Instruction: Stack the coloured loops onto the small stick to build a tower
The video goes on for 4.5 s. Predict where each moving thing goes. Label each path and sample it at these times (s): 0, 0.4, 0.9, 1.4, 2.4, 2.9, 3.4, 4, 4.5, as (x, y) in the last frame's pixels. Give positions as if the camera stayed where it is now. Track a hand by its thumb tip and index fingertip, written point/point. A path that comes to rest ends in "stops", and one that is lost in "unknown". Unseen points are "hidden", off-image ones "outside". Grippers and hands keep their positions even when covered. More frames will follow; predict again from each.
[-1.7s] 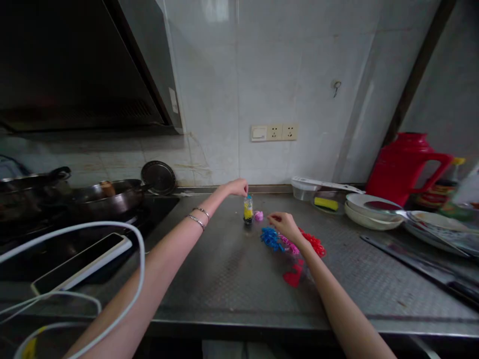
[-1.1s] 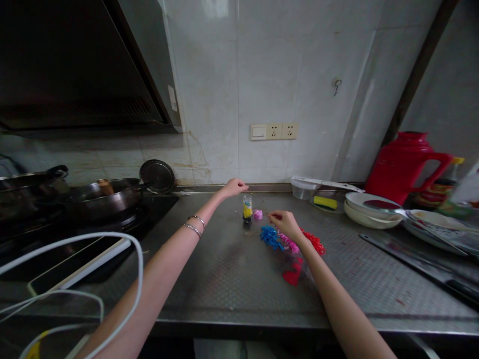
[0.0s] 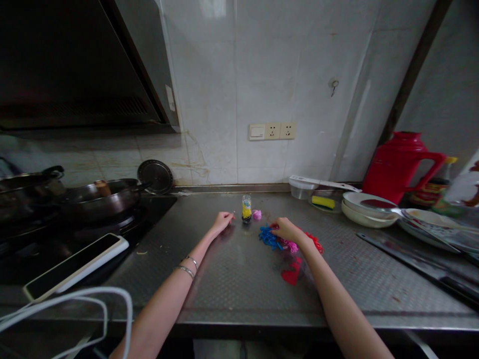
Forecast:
small blue loop: hidden (268, 229) (265, 222) (254, 194) (246, 205) hidden hidden hidden hidden
left hand: (234, 214)/(235, 221) (234, 214)/(235, 222) (234, 215)/(235, 222) (234, 216)/(235, 223) (233, 216)/(235, 223) (234, 215)/(235, 222) (241, 218)/(238, 227) (263, 240)/(261, 238) (261, 235)/(262, 235)
right hand: (273, 231)/(268, 229) (271, 229)/(267, 229) (269, 222)/(267, 223) (257, 194)/(256, 195) (251, 193)/(250, 194) (264, 212)/(263, 215) (266, 212)/(265, 215) (265, 214)/(263, 217) (265, 215)/(263, 219)

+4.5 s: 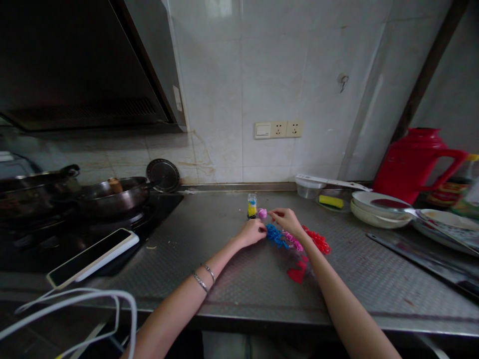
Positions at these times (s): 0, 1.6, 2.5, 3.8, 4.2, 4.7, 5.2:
small blue loop: (267, 230) (253, 196) hidden hidden hidden hidden hidden
left hand: (266, 233)/(268, 233) (252, 192)/(255, 193) (230, 212)/(235, 211) (232, 216)/(236, 213) stops
right hand: (270, 213)/(269, 217) (272, 212)/(270, 216) (271, 225)/(269, 224) (268, 229)/(266, 227) (268, 230)/(265, 228) (269, 225)/(267, 226) (269, 223)/(267, 224)

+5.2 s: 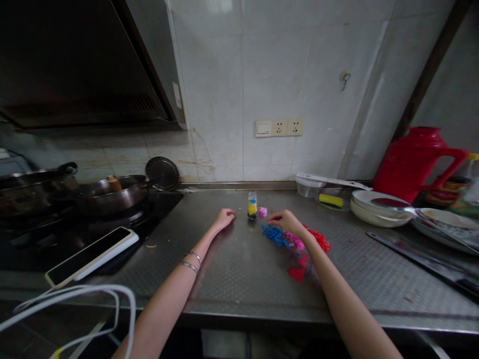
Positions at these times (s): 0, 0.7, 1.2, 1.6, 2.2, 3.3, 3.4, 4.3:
small blue loop: (267, 223) (262, 195) (251, 192) (253, 199) hidden hidden hidden hidden
left hand: (232, 217)/(236, 214) (232, 217)/(235, 215) (231, 217)/(235, 215) (232, 216)/(235, 215) (234, 214)/(237, 215) (271, 237)/(271, 236) (270, 237)/(271, 235) (268, 225)/(269, 225)
right hand: (270, 222)/(268, 222) (262, 194)/(261, 194) (253, 191)/(249, 190) (253, 190)/(250, 190) (273, 210)/(270, 212) (272, 215)/(274, 222) stops

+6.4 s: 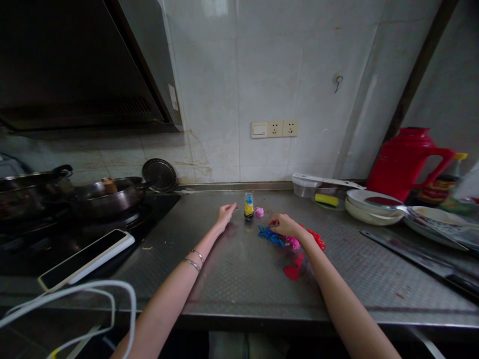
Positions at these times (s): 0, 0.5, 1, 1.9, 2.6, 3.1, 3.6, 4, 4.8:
small blue loop: hidden (268, 229) (263, 223) (252, 193) (249, 195) hidden hidden hidden hidden
left hand: (237, 203)/(238, 208) (237, 207)/(238, 213) (235, 206)/(236, 212) (236, 207)/(237, 212) (235, 207)/(237, 212) (236, 209)/(237, 215) (244, 215)/(240, 224) (262, 236)/(259, 230) (260, 233)/(263, 234)
right hand: (272, 229)/(268, 227) (271, 228)/(269, 228) (267, 223)/(267, 224) (256, 192)/(255, 192) (253, 192)/(249, 190) (269, 208)/(267, 211) (270, 212)/(268, 215) (269, 214)/(267, 217) (267, 216)/(266, 220)

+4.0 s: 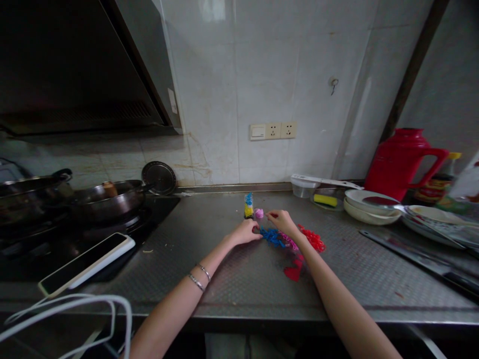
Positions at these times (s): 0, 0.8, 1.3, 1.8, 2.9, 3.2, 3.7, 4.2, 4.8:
small blue loop: hidden (262, 234) (262, 230) (250, 207) hidden hidden hidden hidden hidden
left hand: (263, 237)/(259, 231) (261, 234)/(263, 236) (261, 229)/(262, 230) (249, 205)/(250, 205) (242, 194)/(242, 194) (233, 209)/(233, 211) stops
right hand: (268, 215)/(266, 218) (267, 218)/(266, 222) (266, 218)/(266, 223) (266, 217)/(267, 223) (269, 220)/(267, 223) (272, 227)/(270, 226) (273, 233)/(271, 231) (273, 238)/(271, 235) (268, 232)/(265, 233)

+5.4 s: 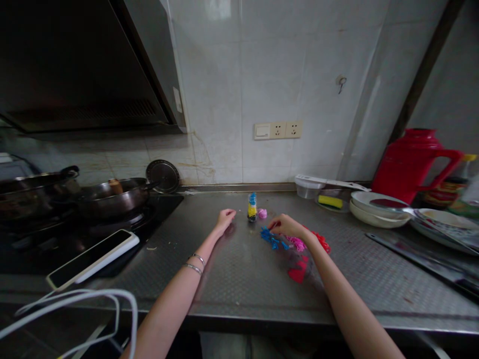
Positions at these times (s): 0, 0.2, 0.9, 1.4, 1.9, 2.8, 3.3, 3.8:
small blue loop: (269, 231) (268, 230) (263, 204) (252, 192) (251, 195) hidden hidden hidden
left hand: (236, 212)/(237, 214) (236, 212)/(237, 214) (236, 212)/(238, 215) (236, 213)/(237, 216) (236, 213)/(237, 216) (252, 220)/(248, 226) (265, 233)/(265, 231) (264, 227)/(265, 229)
right hand: (272, 232)/(268, 231) (272, 230)/(268, 230) (266, 204)/(263, 203) (255, 191)/(250, 189) (252, 191)/(248, 189) (275, 214)/(271, 214) (274, 216)/(269, 216) (274, 218)/(269, 217)

